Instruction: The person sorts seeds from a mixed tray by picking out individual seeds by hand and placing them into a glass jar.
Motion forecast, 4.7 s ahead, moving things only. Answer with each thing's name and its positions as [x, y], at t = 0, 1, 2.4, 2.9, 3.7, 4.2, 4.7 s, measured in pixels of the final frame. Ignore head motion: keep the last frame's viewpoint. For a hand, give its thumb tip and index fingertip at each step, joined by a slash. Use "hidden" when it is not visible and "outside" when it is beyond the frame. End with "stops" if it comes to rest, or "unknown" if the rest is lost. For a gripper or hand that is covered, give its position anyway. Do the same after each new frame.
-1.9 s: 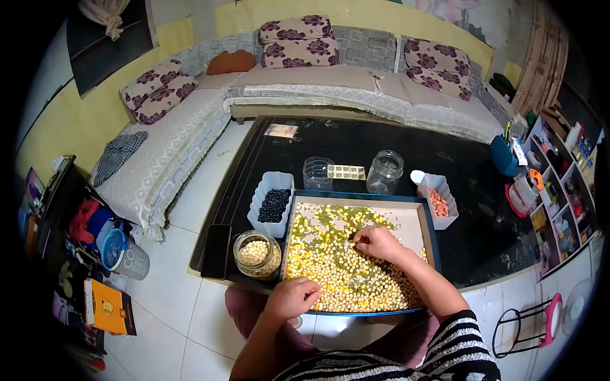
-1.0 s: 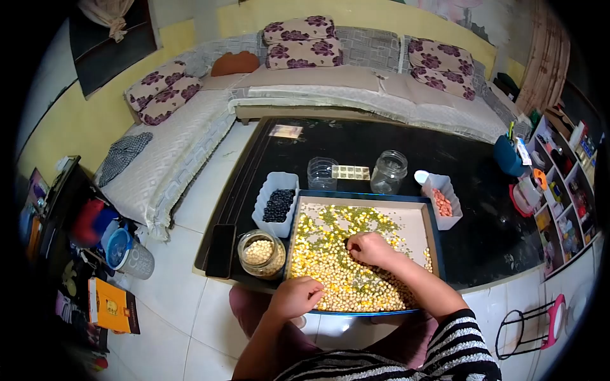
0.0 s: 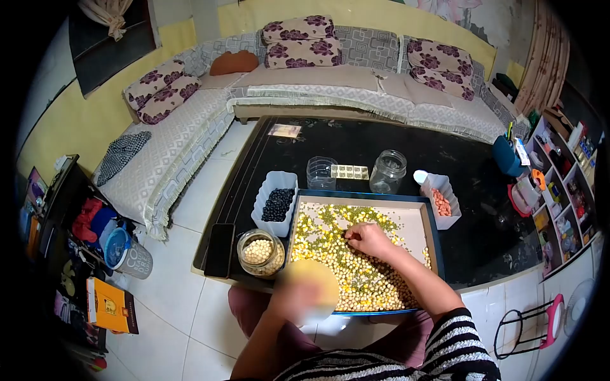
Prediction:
pale yellow soybean: [347, 239] [276, 236] hidden hidden hidden hidden hidden
right hand: [350, 240]/[347, 235] [284, 237]/[281, 232] [309, 236]/[311, 234] [324, 229]/[322, 224] [326, 235]/[328, 233] [310, 234]/[307, 227] [336, 249]/[334, 242]

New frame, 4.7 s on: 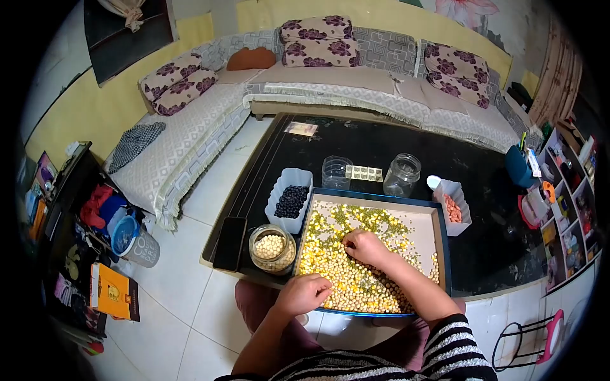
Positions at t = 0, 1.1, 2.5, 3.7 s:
right hand: [347, 249]/[345, 242] [345, 228]/[343, 223] [307, 229]/[303, 226] [347, 246]/[347, 243]

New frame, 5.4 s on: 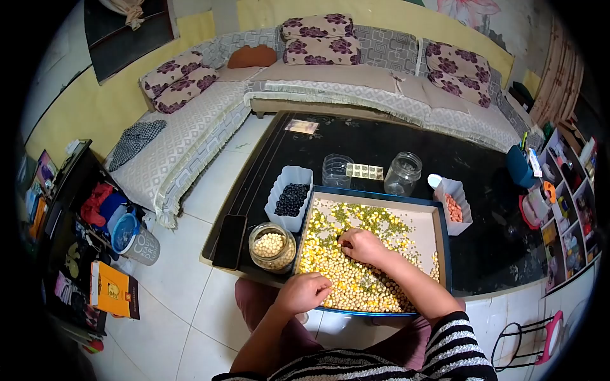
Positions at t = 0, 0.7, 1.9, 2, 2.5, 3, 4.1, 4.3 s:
right hand: [346, 249]/[343, 243] [352, 251]/[350, 247] [363, 258]/[360, 251] [362, 259]/[358, 252] [366, 255]/[363, 250] [369, 252]/[364, 246] [361, 257]/[358, 253] [361, 256]/[356, 252]

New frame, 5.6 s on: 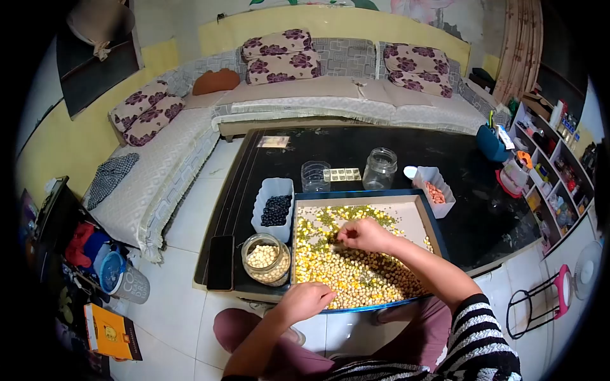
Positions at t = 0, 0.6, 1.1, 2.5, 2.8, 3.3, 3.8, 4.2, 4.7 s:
pale yellow soybean: hidden hidden hidden hidden [334, 255] [332, 244] [276, 233] hidden hidden
right hand: [343, 240]/[340, 236] [355, 255]/[349, 249] [350, 258]/[346, 253] [336, 256]/[331, 251] [340, 256]/[336, 253] [335, 247]/[334, 243] [283, 235]/[282, 228] [331, 260]/[324, 252] [333, 254]/[328, 250]

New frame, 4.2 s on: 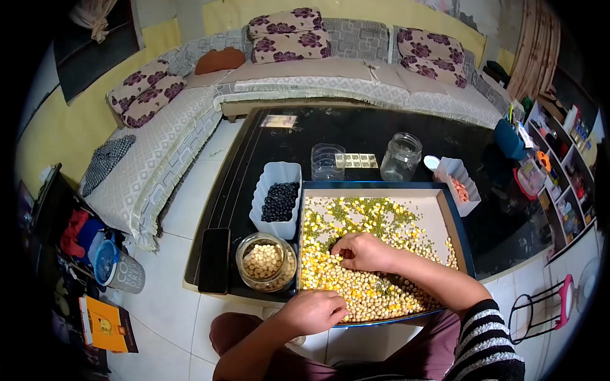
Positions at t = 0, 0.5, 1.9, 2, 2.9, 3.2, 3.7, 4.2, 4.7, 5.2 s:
pale yellow soybean: hidden hidden hidden hidden hidden [327, 260] [321, 244] hidden hidden hidden
right hand: [343, 263]/[336, 253] [345, 255]/[340, 251] [332, 255]/[326, 248] [332, 255]/[327, 249] [310, 243]/[308, 237] [333, 263]/[323, 256] [326, 247]/[325, 244] [300, 241]/[296, 236] [344, 268]/[336, 260] [345, 263]/[340, 262]

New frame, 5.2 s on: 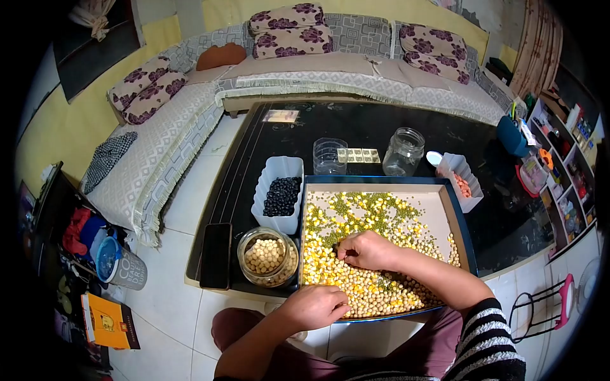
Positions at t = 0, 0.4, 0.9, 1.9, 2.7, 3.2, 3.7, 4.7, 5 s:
right hand: [347, 258]/[342, 257] [346, 252]/[342, 250] [351, 262]/[348, 259] [349, 262]/[344, 258] [345, 247]/[341, 242] [359, 255]/[356, 248] [357, 257]/[353, 251] [314, 242]/[310, 236] [359, 260]/[354, 254]

